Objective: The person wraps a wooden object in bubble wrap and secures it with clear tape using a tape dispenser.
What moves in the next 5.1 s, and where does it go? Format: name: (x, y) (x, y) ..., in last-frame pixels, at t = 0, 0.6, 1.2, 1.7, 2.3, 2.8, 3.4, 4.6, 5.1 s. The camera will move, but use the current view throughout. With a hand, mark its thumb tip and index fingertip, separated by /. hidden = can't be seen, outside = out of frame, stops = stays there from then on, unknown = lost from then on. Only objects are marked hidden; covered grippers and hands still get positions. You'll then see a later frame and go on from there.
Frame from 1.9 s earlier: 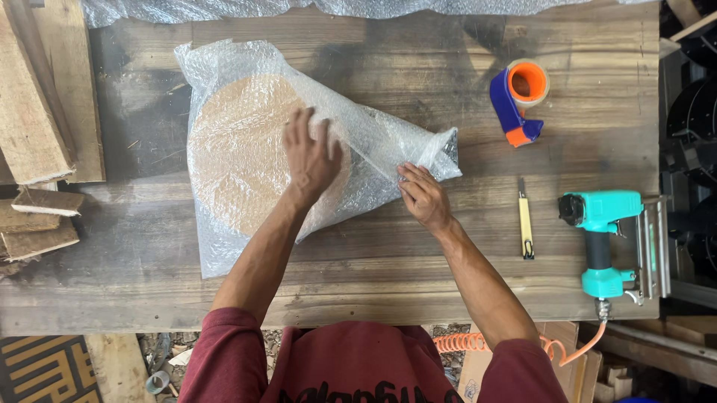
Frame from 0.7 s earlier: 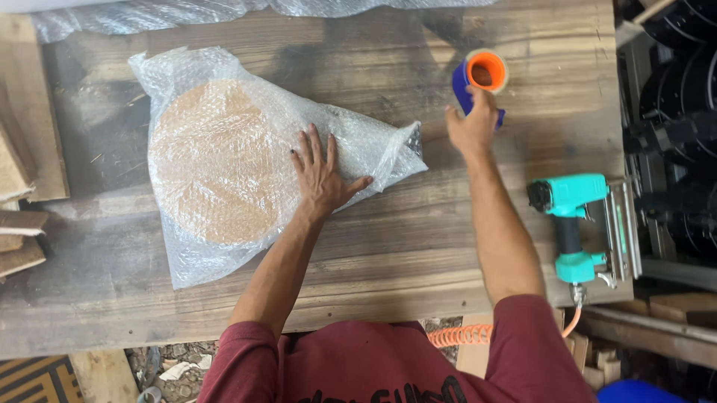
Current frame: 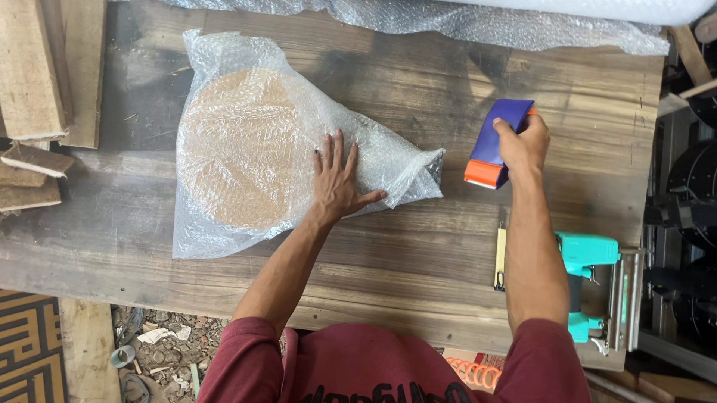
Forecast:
round wooden object in bubble wrap: (258, 149) (240, 150) (244, 146) (238, 145) (238, 145) (238, 145) (251, 147) stops
orange and blue tape dispenser: (500, 140) (471, 190) (428, 204) (415, 202) (463, 208) (421, 198) (407, 203) (402, 215) (389, 219)
left hand: (390, 195)/(354, 144) (379, 196)/(348, 145) (357, 173)/(345, 146) (373, 179)/(385, 179) (336, 157)/(343, 164) (286, 84)/(284, 87) (293, 104)/(292, 103) (353, 217)/(384, 169) (358, 208)/(386, 166)
right hand: (495, 119)/(509, 120) (478, 172)/(486, 175) (456, 203)/(457, 203) (445, 203)/(444, 201) (498, 209)/(493, 202) (434, 208)/(460, 208) (418, 210)/(434, 218) (410, 222)/(424, 226) (383, 227)/(411, 204)

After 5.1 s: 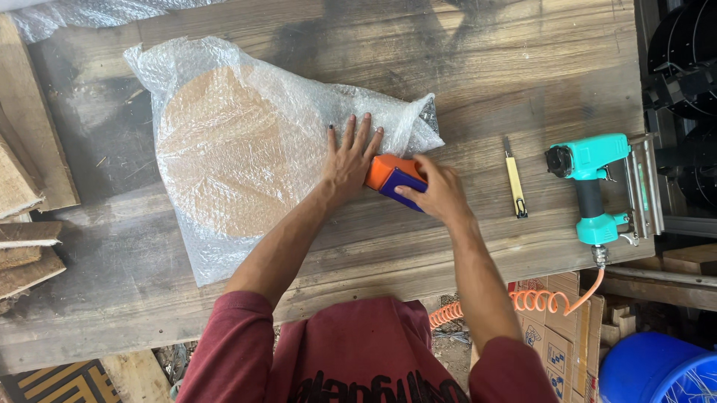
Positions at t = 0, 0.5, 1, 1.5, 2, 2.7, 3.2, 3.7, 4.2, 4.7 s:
round wooden object in bubble wrap: (241, 151) (246, 155) (256, 159) (264, 159) (251, 152) (239, 148) (241, 151) (240, 155) (239, 151) (246, 169)
orange and blue tape dispenser: (401, 181) (413, 184) (474, 207) (448, 192) (454, 186) (471, 183) (477, 174) (483, 177) stops
left hand: (364, 181)/(380, 130) (368, 177)/(384, 129) (385, 185)/(387, 132) (409, 169)/(423, 135) (409, 165)/(418, 133) (398, 153)/(433, 122) (409, 158)/(433, 123) (284, 157)/(249, 126) (219, 161)/(163, 145) (216, 194)/(170, 190)
right hand: (397, 191)/(416, 160) (411, 183)/(413, 162) (477, 208)/(478, 188) (445, 194)/(456, 186) (425, 180)/(431, 184) (466, 190)/(491, 184) (461, 187)/(482, 176) (420, 149)/(452, 126) (391, 117)/(424, 90) (338, 162)/(385, 148)

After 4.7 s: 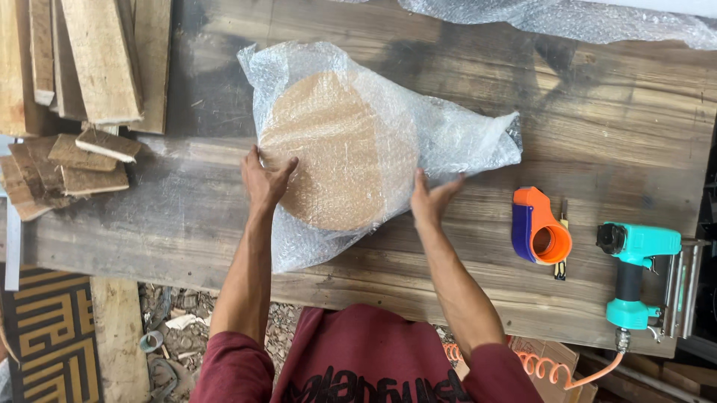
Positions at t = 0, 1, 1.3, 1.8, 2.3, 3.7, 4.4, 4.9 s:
left hand: (297, 163)/(255, 146) (346, 218)/(304, 206) (411, 202)/(389, 160) (392, 204)/(415, 167) (402, 209)/(406, 203) (414, 198)/(426, 179) (416, 200)/(427, 176) (422, 194)/(432, 171)
right hand: (414, 170)/(460, 172) (421, 173)/(437, 147) (411, 218)/(414, 216) (405, 240)/(409, 237) (407, 239)/(407, 243) (399, 248)/(395, 228) (430, 178)/(443, 162) (428, 184)/(419, 174)

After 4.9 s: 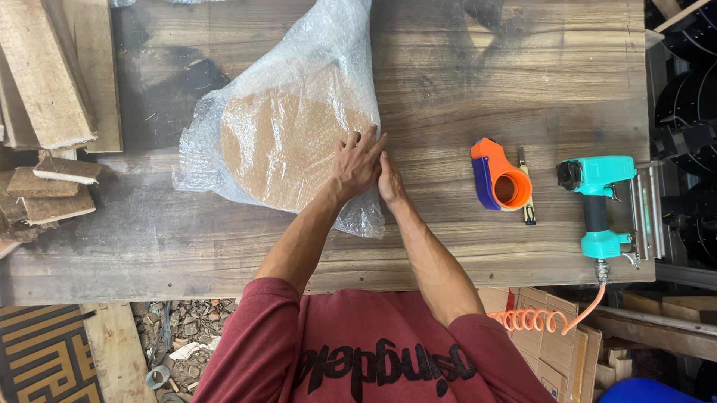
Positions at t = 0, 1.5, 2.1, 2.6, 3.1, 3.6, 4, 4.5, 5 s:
orange and blue tape dispenser: (499, 177) (499, 177) (499, 177) (499, 177) (499, 177) (500, 171) (487, 177) (478, 215) (485, 195)
left hand: (379, 161)/(385, 137) (355, 202)/(363, 192) (335, 209)/(340, 185) (343, 191)/(343, 172) (340, 188)/(337, 170) (357, 190)/(350, 165) (460, 184)/(448, 150) (431, 218)/(433, 212) (372, 270)/(373, 270)
right hand: (379, 147)/(372, 143) (368, 209)/(365, 203) (346, 186)/(349, 182) (345, 169)/(348, 166) (433, 164)/(453, 146) (481, 185)/(504, 166) (483, 201)/(491, 178) (498, 226)/(486, 202) (490, 221)/(478, 184)

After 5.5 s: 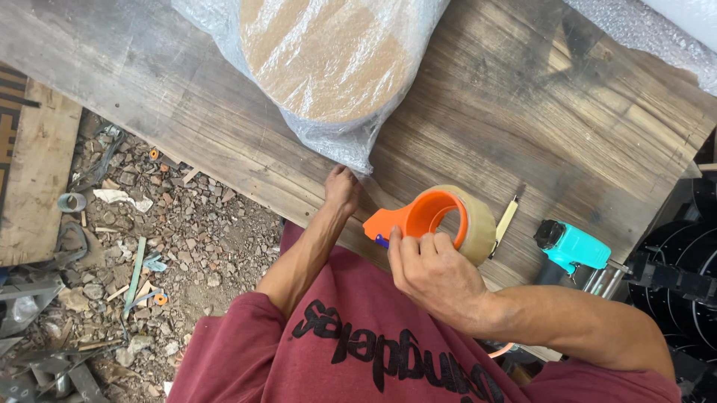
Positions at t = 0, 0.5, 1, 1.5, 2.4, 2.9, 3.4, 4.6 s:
round wooden object in bubble wrap: (325, 43) (324, 42) (320, 36) (313, 25) (310, 16) (311, 15) (306, 4) outside
orange and blue tape dispenser: (431, 224) (443, 179) (421, 69) outside outside outside outside hidden
left hand: (355, 169)/(351, 165) (350, 141)/(346, 145) (367, 135)/(364, 139) (366, 146)/(362, 117) (367, 99)/(344, 53) (358, 93)/(332, 45) (355, 92)/(328, 43) (354, 82)/(331, 37)
right hand: (411, 244)/(395, 228) (421, 213)/(402, 192) (396, 115)/(393, 113) outside/(371, 5) outside/(335, 14) outside outside unknown

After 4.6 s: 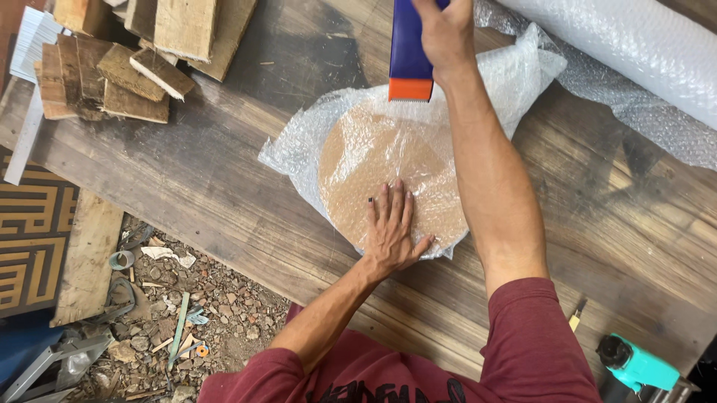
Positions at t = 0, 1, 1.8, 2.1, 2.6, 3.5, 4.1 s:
round wooden object in bubble wrap: (398, 171) (403, 173) (401, 173) (399, 170) (402, 176) (410, 181) (407, 181)
orange and blue tape dispenser: hidden (412, 22) (400, 33) (399, 1) outside (499, 28) (524, 154)
left hand: (434, 236)/(410, 190) (377, 95)/(387, 79) (399, 108)/(383, 93) (398, 105)/(382, 92) (397, 109)/(390, 86) (415, 100)/(409, 98) (418, 141)/(402, 108)

